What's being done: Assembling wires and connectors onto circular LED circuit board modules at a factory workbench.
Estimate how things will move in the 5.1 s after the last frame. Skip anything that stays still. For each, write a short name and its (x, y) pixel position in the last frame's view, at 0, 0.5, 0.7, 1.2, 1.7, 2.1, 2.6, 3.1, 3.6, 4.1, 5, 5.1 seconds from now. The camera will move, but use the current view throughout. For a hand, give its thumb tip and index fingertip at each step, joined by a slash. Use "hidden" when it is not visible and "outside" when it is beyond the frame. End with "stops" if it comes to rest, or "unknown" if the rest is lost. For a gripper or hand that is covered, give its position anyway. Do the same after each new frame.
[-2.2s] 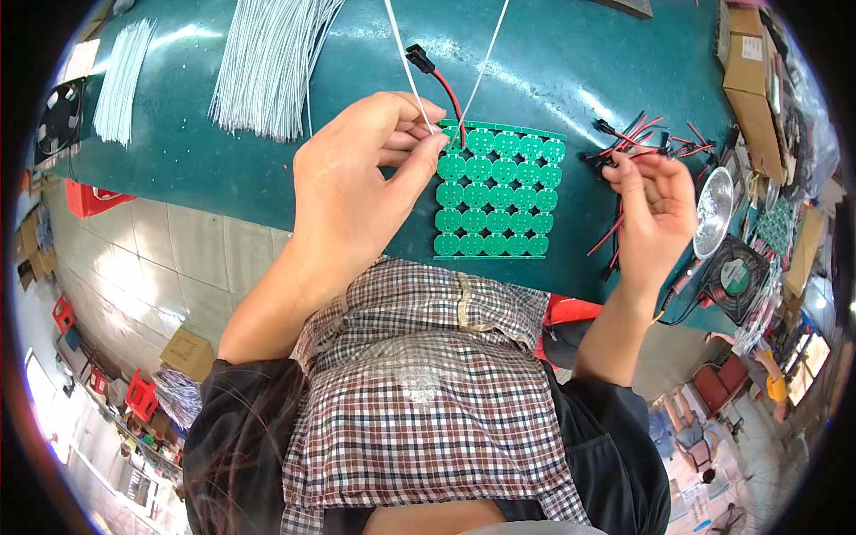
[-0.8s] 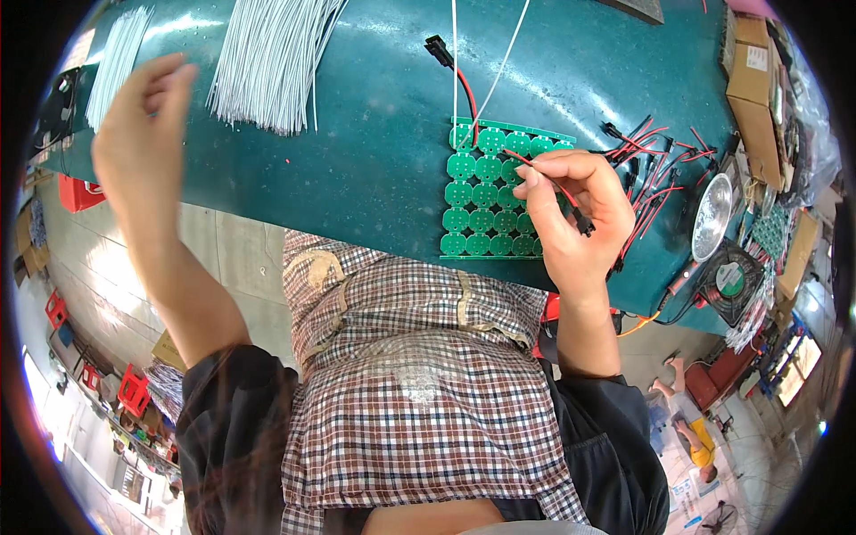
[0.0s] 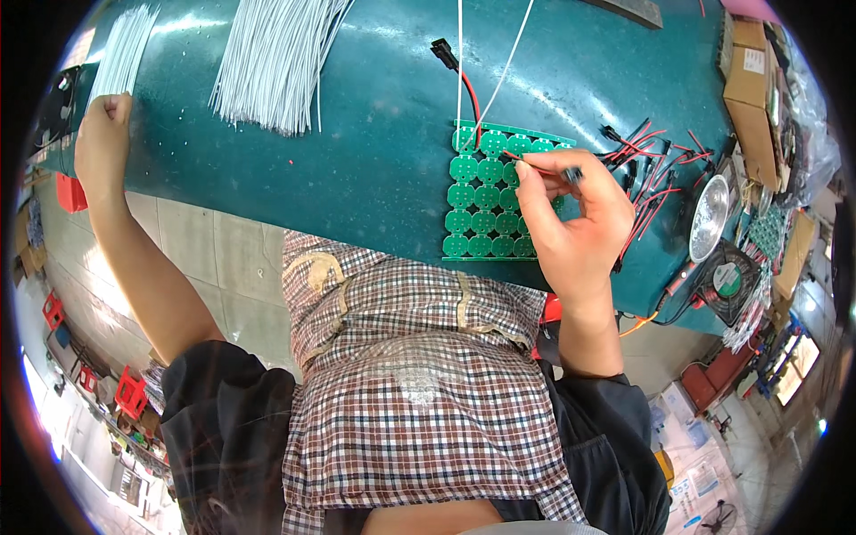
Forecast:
red and black connector lead: (543, 169) (507, 88) (501, 92) stops
red and black connector lead: hidden hidden hidden hidden hidden (687, 154) (691, 184) (675, 204) (648, 218) (641, 219) (613, 209) (611, 193)
pair of white wires: hidden (254, 41) (234, 47) (283, 138) (386, 211) (402, 196) (417, 195) (423, 167) (440, 148) (453, 179) (436, 93) (446, 87)
left hand: (122, 95)/(113, 106) (251, 47)/(239, 56) (233, 51)/(223, 65) (322, 134)/(323, 113) (439, 163)/(450, 149) (459, 160)/(459, 152) (460, 163)/(464, 155) (465, 157)/(466, 150) (468, 153)/(465, 146) (468, 157)/(470, 152) (469, 153)/(446, 153) (465, 151)/(440, 152)
right hand: (522, 172)/(534, 168) (505, 150)/(520, 141) (494, 154)/(516, 143) (636, 152)/(636, 146) (640, 149)/(643, 145) (682, 161)/(680, 156) (689, 185)/(686, 168) (664, 208)/(664, 197) (629, 218)/(640, 215) (621, 218)/(634, 219) (588, 208)/(597, 196) (593, 206)/(597, 196)

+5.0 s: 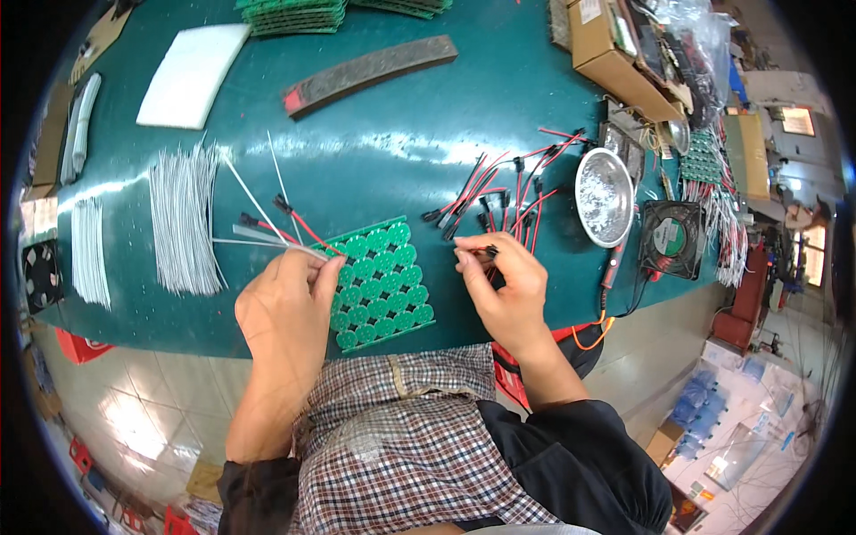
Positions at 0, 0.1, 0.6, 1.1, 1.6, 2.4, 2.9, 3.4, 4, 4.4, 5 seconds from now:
red and black connector lead: (475, 251) (467, 238) (453, 240) (453, 257) (454, 218) (387, 282) (385, 281) (368, 233) (340, 210) stops
pair of white wires: (274, 241) (281, 232) (277, 221) stops
pair of white wires: hidden hidden hidden hidden hidden (140, 214) (222, 319) (298, 329) (327, 308) (330, 309) (319, 272)
left hand: (336, 263)/(316, 272) (333, 262)/(313, 272) (325, 268)/(309, 274) (98, 272)/(95, 280) (93, 274)/(87, 279) (153, 244)/(152, 249) (253, 296)/(247, 281) (329, 286)/(327, 273) (344, 271)/(340, 265) (344, 270)/(342, 266) (356, 259)/(344, 259)
right hand: (464, 257)/(464, 244) (467, 254)/(465, 244) (458, 256)/(456, 241) (455, 261)/(454, 252) (452, 229)/(457, 219) (399, 264)/(394, 254) (399, 266)/(395, 254) (386, 250)/(387, 240) (438, 221)/(437, 212) (483, 217)/(470, 201) (505, 220)/(506, 208)

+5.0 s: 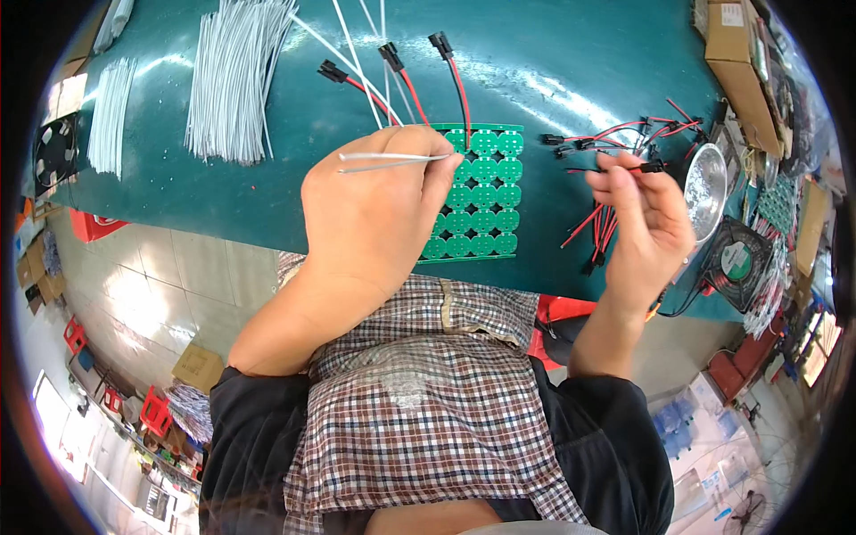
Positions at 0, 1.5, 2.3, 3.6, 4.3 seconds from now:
red and black connector lead: (617, 170) (546, 201) (544, 157) (487, 97) (487, 97)
pair of white wires: (396, 160) (440, 70) stops
pair of white wires: hidden hidden (166, 82) (324, 223) (392, 196)
left hand: (445, 158)/(431, 153) (124, 146)/(118, 150) (161, 115)/(154, 120) (403, 179)/(408, 163) (449, 161)/(451, 152)
right hand: (621, 174)/(626, 162) (523, 181)/(526, 168) (513, 160)/(518, 149) (586, 166)/(588, 153) (576, 162)/(579, 150)

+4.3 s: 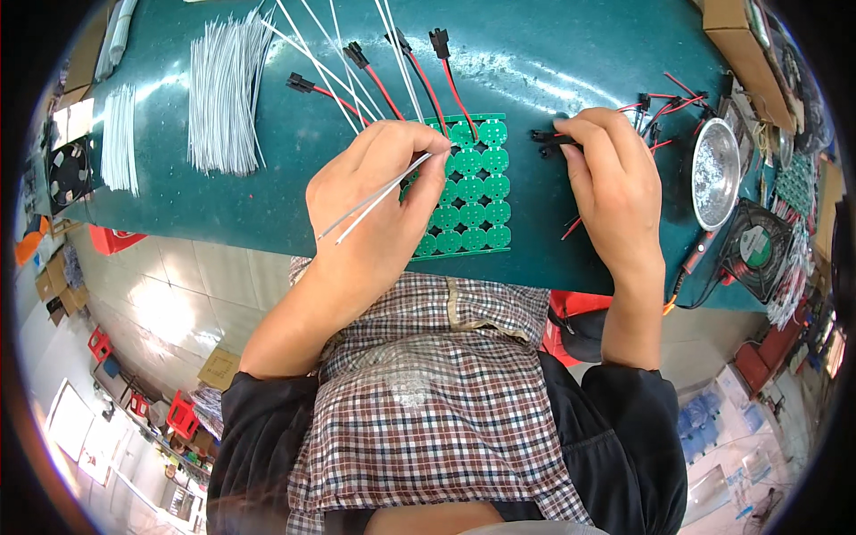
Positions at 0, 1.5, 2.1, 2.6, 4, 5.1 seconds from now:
red and black connector lead: hidden hidden hidden (635, 114) (570, 145) (547, 138)
pair of white wires: (379, 195) (393, 193) (411, 132) (434, 62) (441, 67) (441, 67)
left hand: (434, 157)/(434, 147) (442, 156)/(442, 149) (455, 153)/(441, 149) (451, 136)/(440, 138) (126, 163)/(124, 166) (189, 146)/(191, 139)
right hand: (572, 147)/(571, 134) (561, 171)/(553, 145) (584, 148)/(593, 137) (628, 116)/(634, 109) (536, 144)/(544, 138) (523, 143)/(534, 134)

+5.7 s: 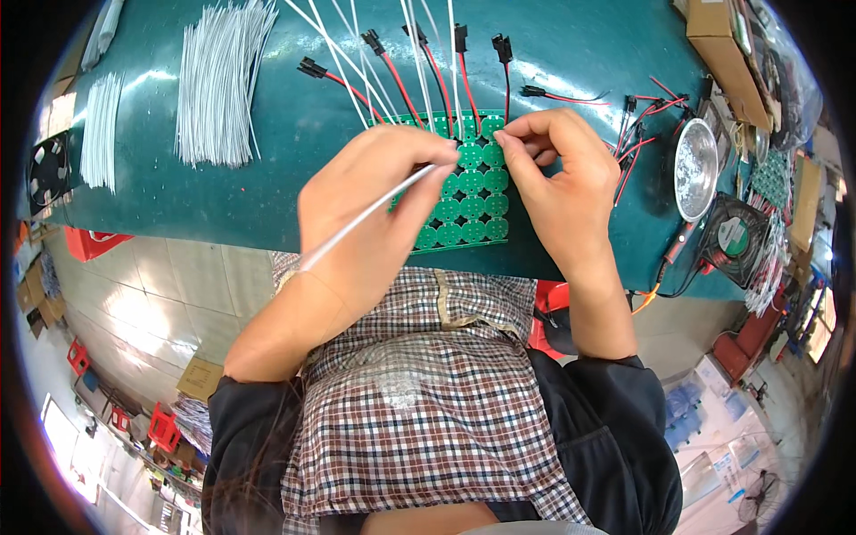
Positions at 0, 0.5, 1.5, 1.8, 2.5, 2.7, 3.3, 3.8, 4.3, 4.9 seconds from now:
red and black connector lead: hidden (568, 124) (661, 134) (620, 139) (546, 208) (469, 225) (444, 216) (437, 187) (383, 114) (370, 123)
pair of white wires: (372, 214) (426, 184) (438, 172) (455, 84) (477, 67) stops
pair of white wires: hidden hidden hidden hidden hidden hidden hidden (202, 114) (157, 113) (277, 226)
left hand: (435, 166)/(438, 149) (463, 144)/(466, 136) (471, 144)/(469, 138) (480, 140)/(467, 138) (431, 160)/(415, 155) (193, 125)/(186, 119) (112, 162)/(104, 173) (205, 121)/(200, 127) (182, 143)/(180, 143) (342, 188)/(342, 175)
right hand: (511, 137)/(519, 131) (570, 128)/(579, 123) (653, 135)/(660, 127) (599, 138)/(606, 137) (518, 175)/(527, 164) (450, 192)/(457, 181) (441, 188)/(442, 181) (428, 180)/(437, 174) (418, 171)/(425, 167) (562, 108)/(572, 99)

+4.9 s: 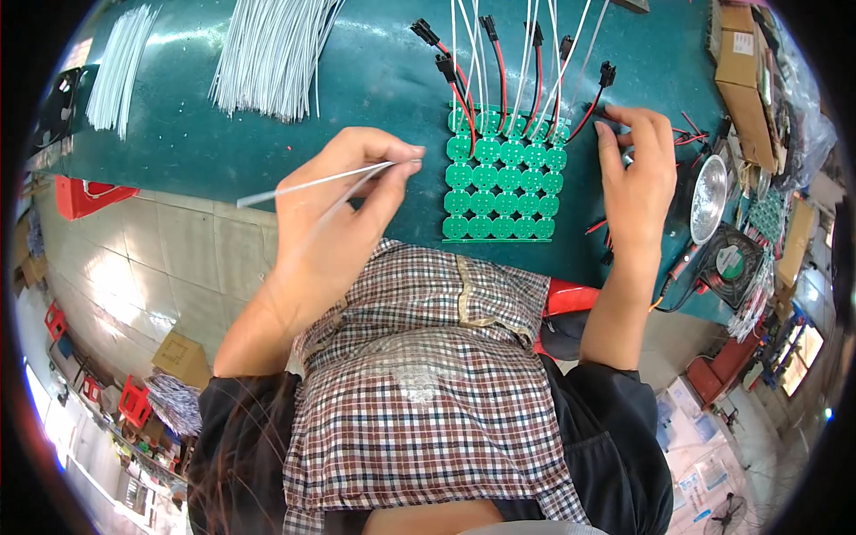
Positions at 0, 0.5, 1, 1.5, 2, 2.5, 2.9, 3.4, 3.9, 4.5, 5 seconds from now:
red and black connector lead: (613, 122) (664, 140) (642, 154) (637, 155) (653, 160) (653, 167) (643, 167) (574, 184) (558, 181) (557, 178) (543, 170)
pair of white wires: (332, 193) (366, 183) (382, 189) (404, 156) (439, 76) (450, 77) stops
pair of white wires: hidden hidden hidden hidden hidden hidden hidden hidden (244, 49) (204, 85) (334, 195)
left hand: (401, 164)/(404, 151) (430, 161)/(430, 149) (434, 168)/(436, 157) (442, 163)/(439, 155) (452, 158)/(426, 152) (366, 140)/(350, 127) (116, 95)/(106, 101) (110, 91)/(98, 100) (245, 54)/(234, 65) (246, 101)/(248, 79) (409, 175)/(414, 158)
right hand: (609, 127)/(620, 120) (665, 133)/(663, 134) (639, 156)/(641, 150) (621, 160)/(624, 159) (637, 167)/(638, 158) (642, 165)/(629, 151) (620, 165)/(623, 158) (529, 176)/(538, 173) (517, 171)/(529, 166) (516, 167)/(525, 161) (508, 165)/(518, 148)

